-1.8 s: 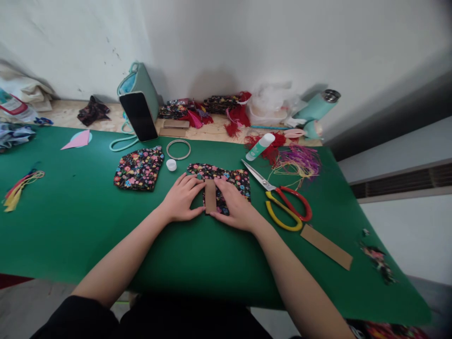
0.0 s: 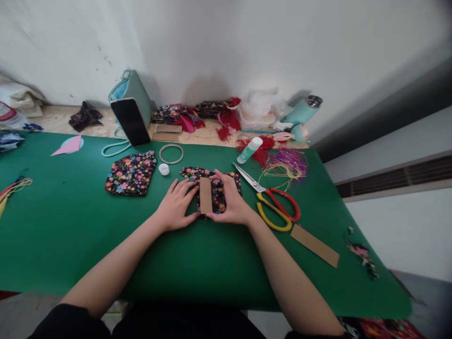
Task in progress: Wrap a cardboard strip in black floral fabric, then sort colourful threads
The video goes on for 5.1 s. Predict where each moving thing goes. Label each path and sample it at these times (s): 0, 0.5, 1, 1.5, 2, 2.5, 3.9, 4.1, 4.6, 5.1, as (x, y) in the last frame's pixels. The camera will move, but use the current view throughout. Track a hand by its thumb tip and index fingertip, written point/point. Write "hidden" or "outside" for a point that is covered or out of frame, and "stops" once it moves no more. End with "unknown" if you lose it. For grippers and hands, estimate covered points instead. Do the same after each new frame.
right hand: (209, 212)/(214, 170) (207, 214)/(207, 175) (208, 213)/(206, 177) (207, 214)/(207, 178) (207, 213)/(205, 177) (218, 190)/(219, 173) (206, 168)/(206, 167) (207, 168)/(208, 161) (207, 169)/(209, 161) (205, 172)/(208, 160)

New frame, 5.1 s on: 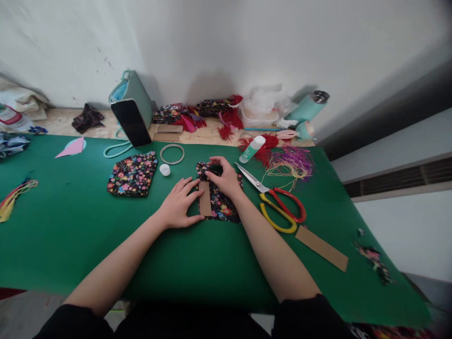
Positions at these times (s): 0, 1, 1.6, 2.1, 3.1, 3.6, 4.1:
left hand: (204, 218)/(204, 192) (203, 218)/(204, 193) (204, 218)/(204, 186) (204, 218)/(205, 183) (203, 218)/(206, 192) (204, 217)/(208, 191) (203, 216)/(210, 199)
right hand: (207, 172)/(209, 160) (205, 174)/(206, 162) (205, 176)/(204, 163) (205, 176)/(205, 163) (213, 165)/(211, 160) (270, 196)/(266, 187) (274, 209)/(274, 192)

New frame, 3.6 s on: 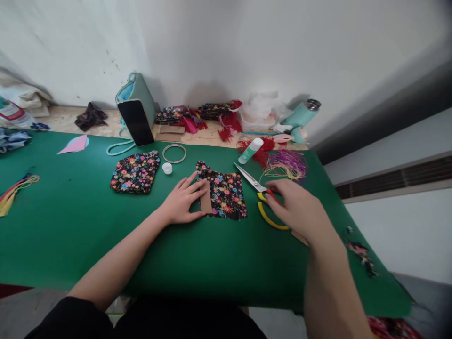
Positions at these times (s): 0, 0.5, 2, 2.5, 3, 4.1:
scissors with red and yellow handles: (268, 195) (267, 196) hidden (235, 276) (232, 274) (229, 274)
left hand: (205, 214)/(209, 190) (204, 214)/(211, 198) (203, 218)/(212, 208) stops
right hand: (268, 194)/(265, 186) (271, 209)/(271, 193) unknown

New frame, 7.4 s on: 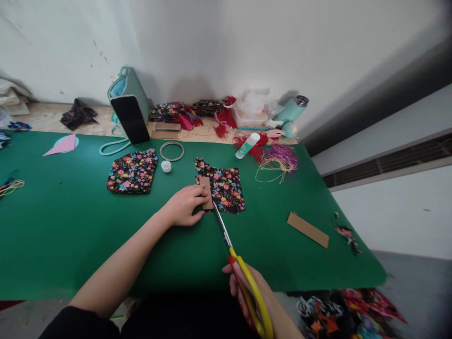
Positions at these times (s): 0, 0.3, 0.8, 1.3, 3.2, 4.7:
scissors with red and yellow handles: (234, 256) (232, 257) (233, 254) (232, 252) (227, 245) (227, 240)
right hand: (229, 260)/(224, 271) (226, 261)/(223, 272) (230, 259)/(221, 268) (227, 255)/(225, 270) (225, 249)/(229, 267) (221, 248)/(230, 260)

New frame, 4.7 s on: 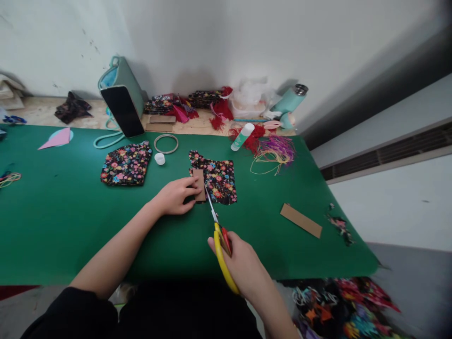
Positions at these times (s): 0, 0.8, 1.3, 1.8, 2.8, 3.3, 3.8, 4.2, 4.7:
scissors with red and yellow handles: (218, 230) (217, 225) (217, 227) (218, 226) (217, 221) (216, 219) (218, 218) (217, 215) (216, 215)
right hand: (212, 237)/(220, 248) (218, 227)/(214, 245) (214, 225)/(210, 244) (217, 227)/(209, 242) unknown

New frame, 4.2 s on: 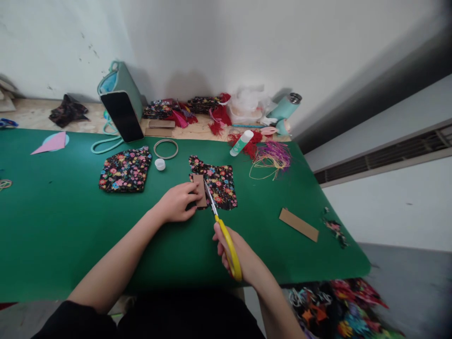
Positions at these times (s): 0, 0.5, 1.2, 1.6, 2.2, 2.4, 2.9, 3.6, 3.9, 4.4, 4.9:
scissors with red and yellow handles: (219, 222) (218, 221) (218, 219) (218, 217) (218, 215) (218, 213) (222, 213) (220, 209) (223, 208) (226, 207) (245, 190)
left hand: (195, 207)/(202, 200) (195, 206)/(202, 199) (196, 207)/(202, 200) (195, 207)/(203, 195) (196, 205)/(204, 190) stops
right hand: (213, 223)/(213, 241) (214, 221)/(217, 241) (214, 218)/(213, 234) (212, 215)/(211, 232) (213, 213)/(211, 232) (211, 214)/(211, 231) (216, 214)/(218, 230) (216, 212)/(218, 228) (217, 210)/(223, 226) (219, 209)/(226, 225) (243, 198)/(250, 205)

